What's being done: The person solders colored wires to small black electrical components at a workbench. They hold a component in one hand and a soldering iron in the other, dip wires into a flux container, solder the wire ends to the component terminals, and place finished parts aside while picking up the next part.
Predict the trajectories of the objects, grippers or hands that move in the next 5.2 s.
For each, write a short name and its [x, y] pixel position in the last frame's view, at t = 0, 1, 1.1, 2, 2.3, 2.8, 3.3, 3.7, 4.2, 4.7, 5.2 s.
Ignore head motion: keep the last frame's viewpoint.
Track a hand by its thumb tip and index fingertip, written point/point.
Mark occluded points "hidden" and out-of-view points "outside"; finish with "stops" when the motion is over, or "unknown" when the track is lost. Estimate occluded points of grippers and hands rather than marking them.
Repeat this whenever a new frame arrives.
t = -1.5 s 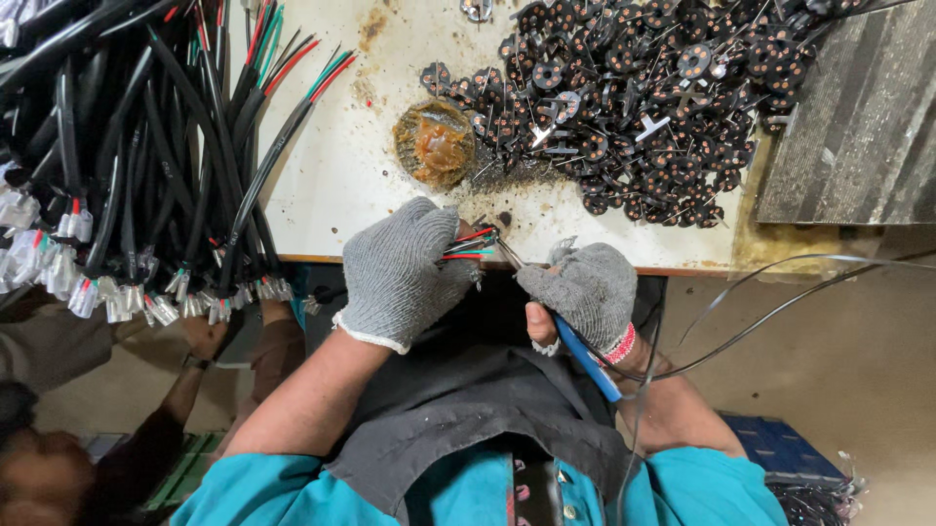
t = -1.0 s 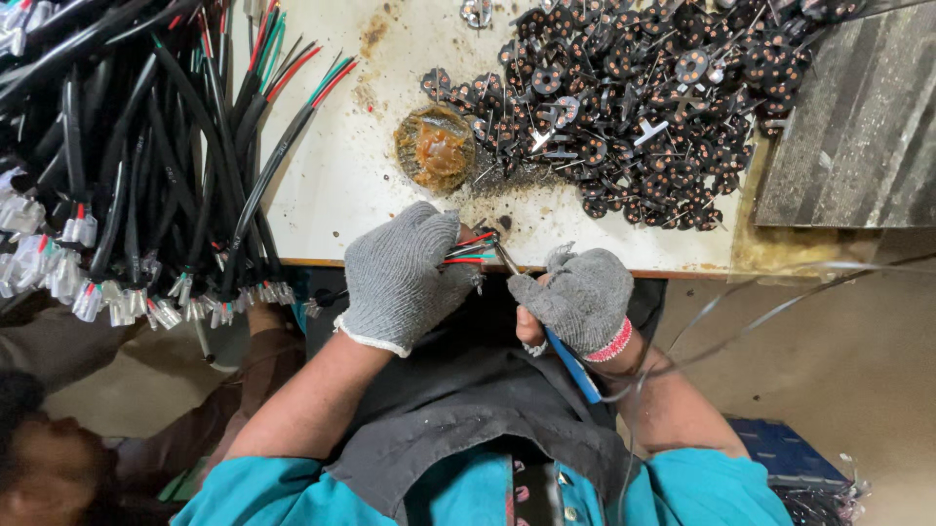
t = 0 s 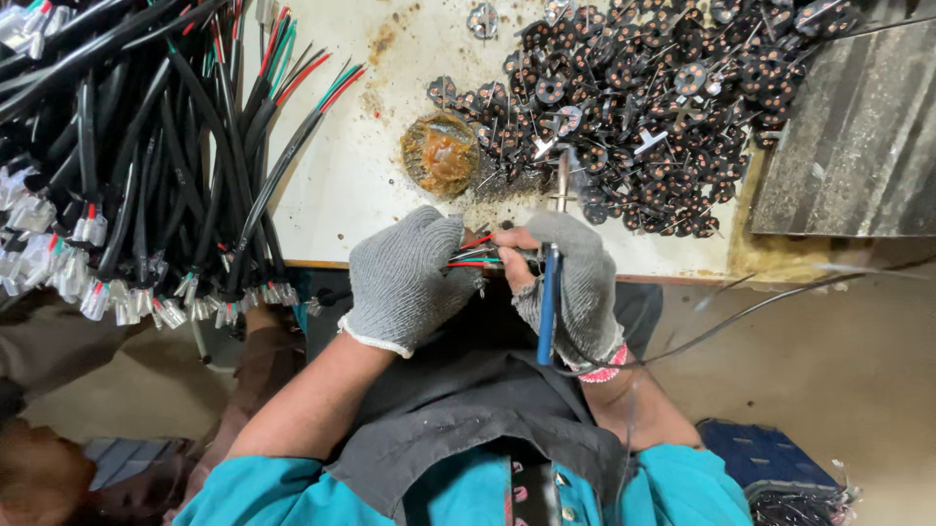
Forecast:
blue-handled soldering iron: [553, 266] [563, 271] [573, 265] [569, 271] [568, 274] [565, 291] [573, 264] [568, 267] [572, 270] [526, 278] [523, 267]
black cable with colored wires: [450, 260] [446, 266] [450, 266] [450, 266] [448, 274] [434, 298] [356, 175] [362, 174] [370, 264] [433, 312] [432, 259]
small round black component: [490, 237] [496, 227] [499, 229] [496, 221] [499, 227] [454, 223] [377, 101] [373, 103] [431, 185] [488, 267] [475, 240]
left hand: [476, 271]/[459, 239] [469, 271]/[462, 260] [471, 274]/[463, 261] [471, 276]/[477, 256] [470, 291]/[475, 268] [475, 291]/[459, 284] [403, 170]/[383, 171] [403, 167]/[384, 171] [412, 276]/[406, 269] [466, 347]/[464, 333] [455, 266]/[449, 243]
right hand: [509, 248]/[514, 238] [488, 271]/[503, 255] [486, 263]/[504, 255] [488, 266]/[506, 249] [498, 256]/[507, 264] [484, 280]/[492, 283] [509, 236]/[534, 238] [508, 243]/[545, 238] [499, 245]/[515, 222] [491, 266]/[486, 246] [474, 259]/[493, 238]

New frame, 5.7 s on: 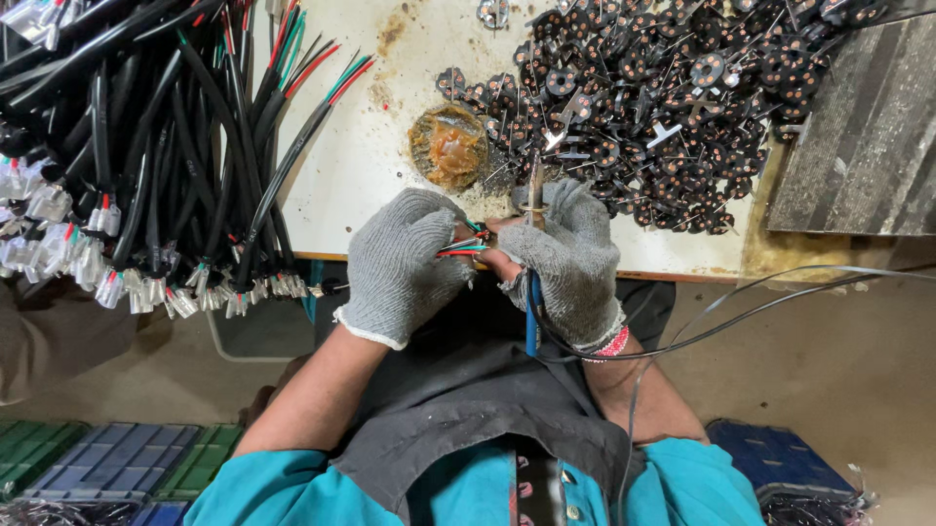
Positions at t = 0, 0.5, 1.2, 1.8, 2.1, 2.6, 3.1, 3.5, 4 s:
blue-handled soldering iron: [532, 266] [551, 317] [539, 327] [545, 322] [534, 328] [536, 326] [546, 325] [547, 321] [676, 296]
right hand: [482, 251]/[496, 230] [513, 294]/[519, 275] [519, 307]/[512, 289] [516, 301]/[525, 290] [505, 294]/[529, 324] [504, 297]/[517, 315] [528, 297]/[518, 286] [529, 304]/[521, 287] [626, 261]/[640, 251]

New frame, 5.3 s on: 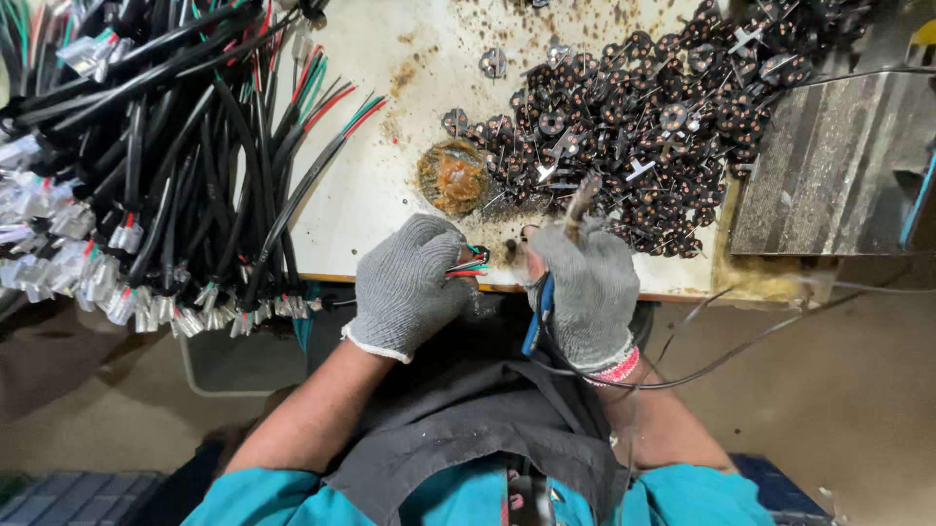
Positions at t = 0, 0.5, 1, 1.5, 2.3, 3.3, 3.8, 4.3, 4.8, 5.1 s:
blue-handled soldering iron: [551, 275] [551, 296] [571, 327] [570, 333] [576, 328] [571, 290] [542, 296] [531, 299] [557, 331] [555, 342]
black cable with colored wires: [448, 272] [436, 287] [463, 311] [453, 336] [457, 327] [358, 217] [384, 197] [428, 286] [443, 281] [444, 282]
small round black component: [478, 254] [480, 265] [493, 279] [491, 282] [488, 287] [383, 174] [394, 155] [444, 238] [456, 232] [455, 231]
small round black component: [529, 232] [520, 245] [520, 245] [520, 245] [520, 245] [520, 245] [502, 256] [483, 267] stops
left hand: [469, 281]/[458, 259] [439, 302]/[462, 286] [465, 328]/[484, 309] [472, 342]/[476, 317] [485, 331]/[472, 319] [404, 216]/[380, 216] [424, 196]/[407, 192] [459, 289]/[450, 283] [467, 287]/[460, 271] [467, 281]/[459, 270]
right hand: [535, 253]/[540, 236] [524, 263]/[531, 272] [490, 332]/[522, 300] [496, 325]/[500, 323] [506, 323]/[510, 315] [543, 267]/[531, 253] [504, 287]/[505, 242] [491, 282]/[510, 264] [526, 344]/[528, 292] [523, 331]/[519, 315]

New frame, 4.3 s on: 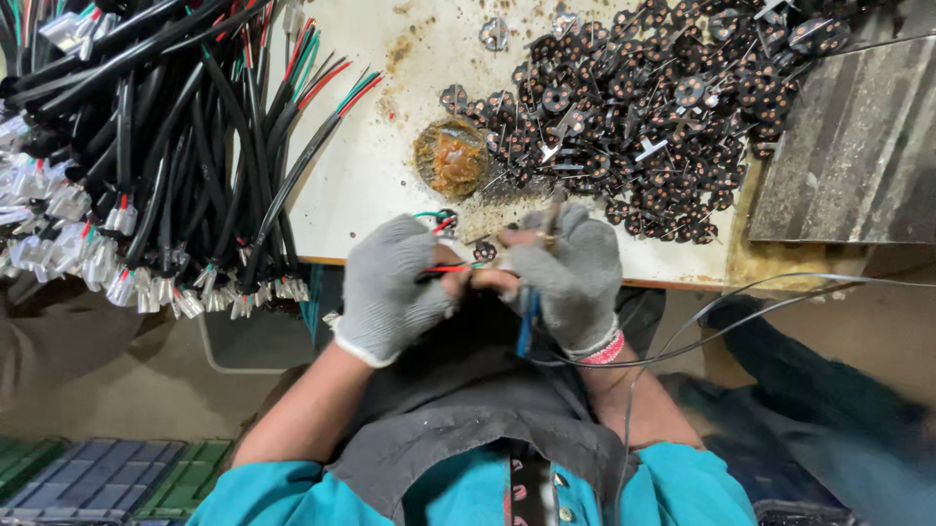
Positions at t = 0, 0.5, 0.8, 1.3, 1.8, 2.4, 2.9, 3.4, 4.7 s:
blue-handled soldering iron: [534, 285] [561, 318] [560, 330] [547, 333] [548, 333] [562, 331] [548, 335] [552, 334] [562, 279]
black cable with colored wires: [429, 270] [445, 265] [445, 266] [448, 267] [453, 268] stops
small round black component: [445, 221] [458, 214] stops
left hand: [460, 274]/[450, 267] [469, 271]/[461, 254] [469, 265]/[461, 254] [471, 273]/[462, 252] [472, 275]/[460, 257] [475, 277]/[460, 259] [476, 278]/[461, 260] [476, 277]/[462, 260] [479, 284]/[460, 264]
right hand: [493, 267]/[513, 248] [529, 331]/[533, 277] [526, 317]/[523, 300] [524, 312]/[513, 296] [528, 315]/[519, 304] [534, 319]/[528, 300] [517, 303]/[536, 332] [523, 317]/[522, 304] [485, 272]/[495, 262]

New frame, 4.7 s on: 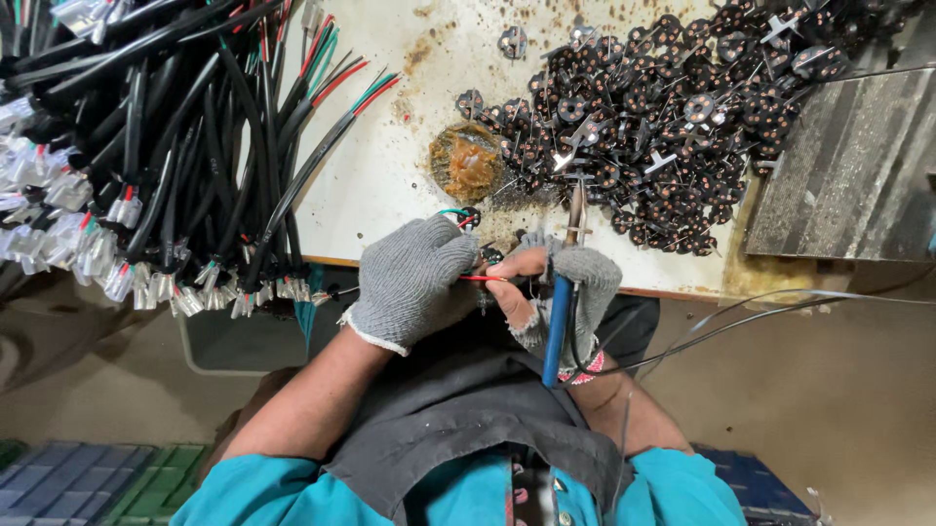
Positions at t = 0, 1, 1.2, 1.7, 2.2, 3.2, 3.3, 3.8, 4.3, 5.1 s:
blue-handled soldering iron: [565, 286] [576, 313] [575, 316] [591, 318] [567, 288] [538, 299] [527, 289] [540, 286] [539, 287] [556, 334]
black cable with colored wires: [461, 278] [451, 308] [450, 305] [395, 276] [399, 178] [459, 286] [456, 273] [453, 261] stops
small round black component: [468, 218] [470, 246] [467, 241] [387, 210] [405, 118] [462, 249] [461, 233] [454, 215] stops
small round black component: [491, 256] [474, 269] [472, 265] hidden hidden [487, 283] [487, 270] [488, 251] stops
left hand: [482, 290]/[464, 268] [486, 316]/[474, 304] [483, 315]/[474, 306] [419, 255]/[402, 274] [430, 183]/[415, 178] [468, 312]/[465, 300] [467, 289]/[461, 274] [475, 268]/[465, 257] [479, 263]/[468, 254] [480, 257]/[468, 254]
right hand: [488, 277]/[499, 267] [508, 308]/[539, 280] [503, 309]/[511, 309] [517, 291]/[525, 290] [514, 258]/[537, 260] [496, 279]/[493, 262] [499, 273]/[490, 251] [493, 271]/[504, 246] [498, 269]/[503, 245] [518, 317]/[522, 297]

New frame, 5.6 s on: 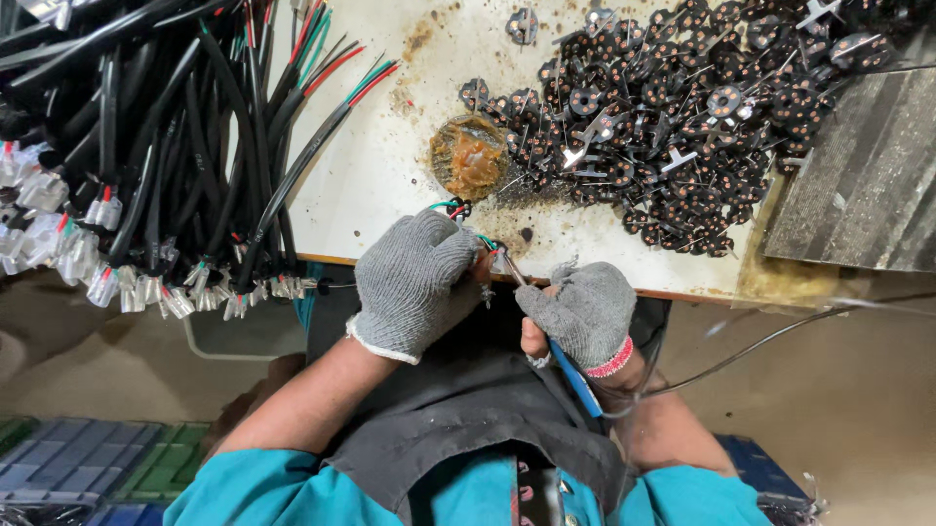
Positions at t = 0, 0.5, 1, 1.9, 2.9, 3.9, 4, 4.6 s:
blue-handled soldering iron: [550, 336] [560, 332] [566, 333] [554, 338] [629, 257] [544, 279] [531, 292] [600, 295]
small round black component: [459, 209] [460, 207] [460, 206] [461, 208] [465, 201] [465, 201] [463, 202] [482, 230]
small round black component: [497, 248] [499, 248] [498, 247] [498, 248] [500, 244] [502, 245] [501, 245] [516, 274]
left hand: [485, 258]/[471, 261] [487, 257]/[473, 258] [486, 254]/[470, 256] [486, 257]/[472, 259] [487, 247]/[473, 249] [488, 249]/[474, 249] [489, 252]/[472, 252] [487, 288]/[497, 274]
right hand: [532, 308]/[522, 302] [532, 314]/[526, 292] [534, 318]/[531, 292] [525, 321]/[518, 306] [580, 203]/[597, 212] [525, 259]/[520, 248] [518, 279]/[507, 267] [524, 306]/[573, 261]

